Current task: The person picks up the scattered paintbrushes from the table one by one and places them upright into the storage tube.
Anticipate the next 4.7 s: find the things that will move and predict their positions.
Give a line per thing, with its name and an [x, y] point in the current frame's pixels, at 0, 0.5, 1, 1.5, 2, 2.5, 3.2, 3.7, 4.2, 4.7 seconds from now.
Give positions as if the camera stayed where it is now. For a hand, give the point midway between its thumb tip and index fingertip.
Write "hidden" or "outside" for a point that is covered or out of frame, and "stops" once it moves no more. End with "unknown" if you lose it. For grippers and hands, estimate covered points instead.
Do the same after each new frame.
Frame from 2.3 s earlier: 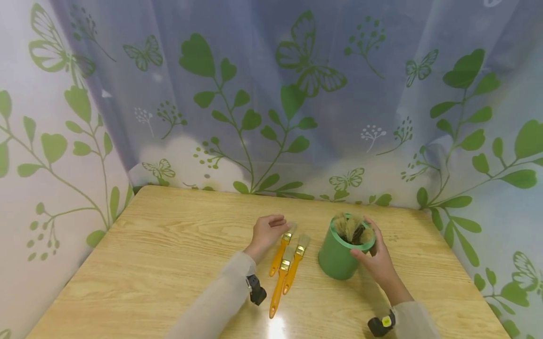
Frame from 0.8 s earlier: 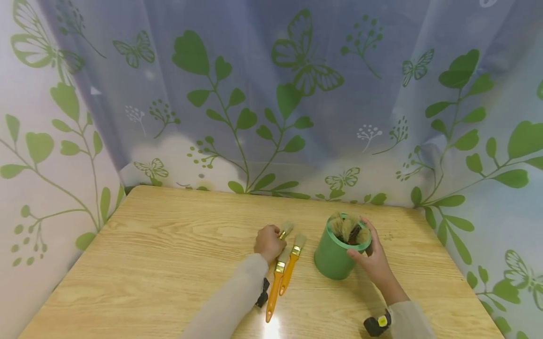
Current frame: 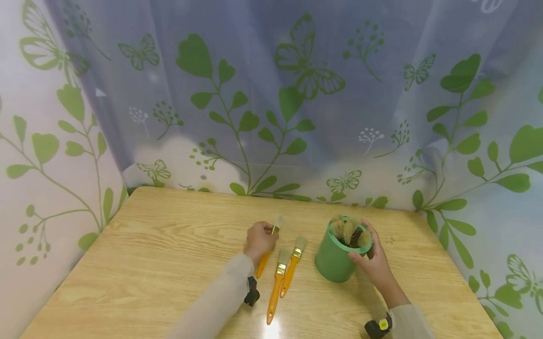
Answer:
orange-handled paintbrush: [269, 245] [270, 233] [284, 219] [311, 212] [331, 215] [349, 231] hidden hidden hidden hidden
left hand: [276, 229] [273, 216] [283, 205] [305, 202] [324, 209] [346, 220] [308, 217] [288, 236] [284, 256] [282, 263]

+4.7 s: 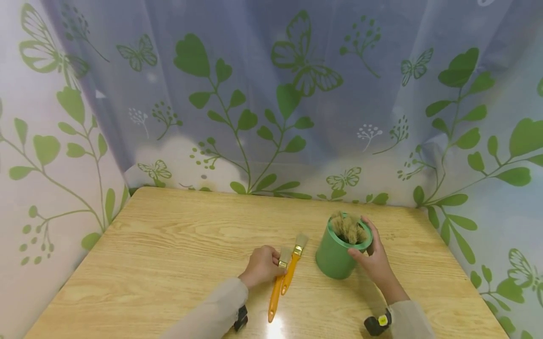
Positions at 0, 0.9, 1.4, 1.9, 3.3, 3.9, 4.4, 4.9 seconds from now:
orange-handled paintbrush: [278, 284] [268, 268] [276, 245] [295, 225] [336, 222] hidden hidden hidden
left hand: [283, 261] [276, 248] [281, 226] [292, 210] [331, 209] [328, 209] [306, 215] [298, 237]

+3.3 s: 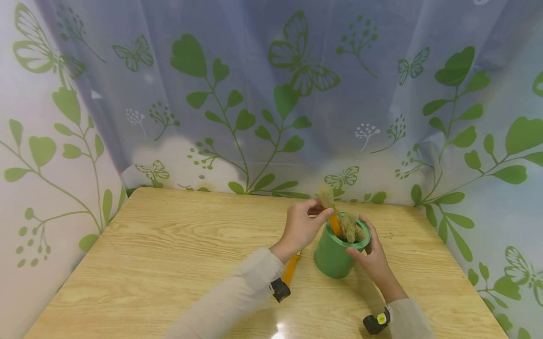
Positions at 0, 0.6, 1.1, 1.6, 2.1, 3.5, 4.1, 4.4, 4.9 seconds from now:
orange-handled paintbrush: [293, 265] [293, 265] [293, 265] [293, 265] [288, 262] [289, 219] [297, 205] [305, 202] [325, 210]
left hand: [329, 209] [326, 209] [304, 214] [296, 236] [296, 245] [288, 204] [292, 194] [298, 195] [318, 204]

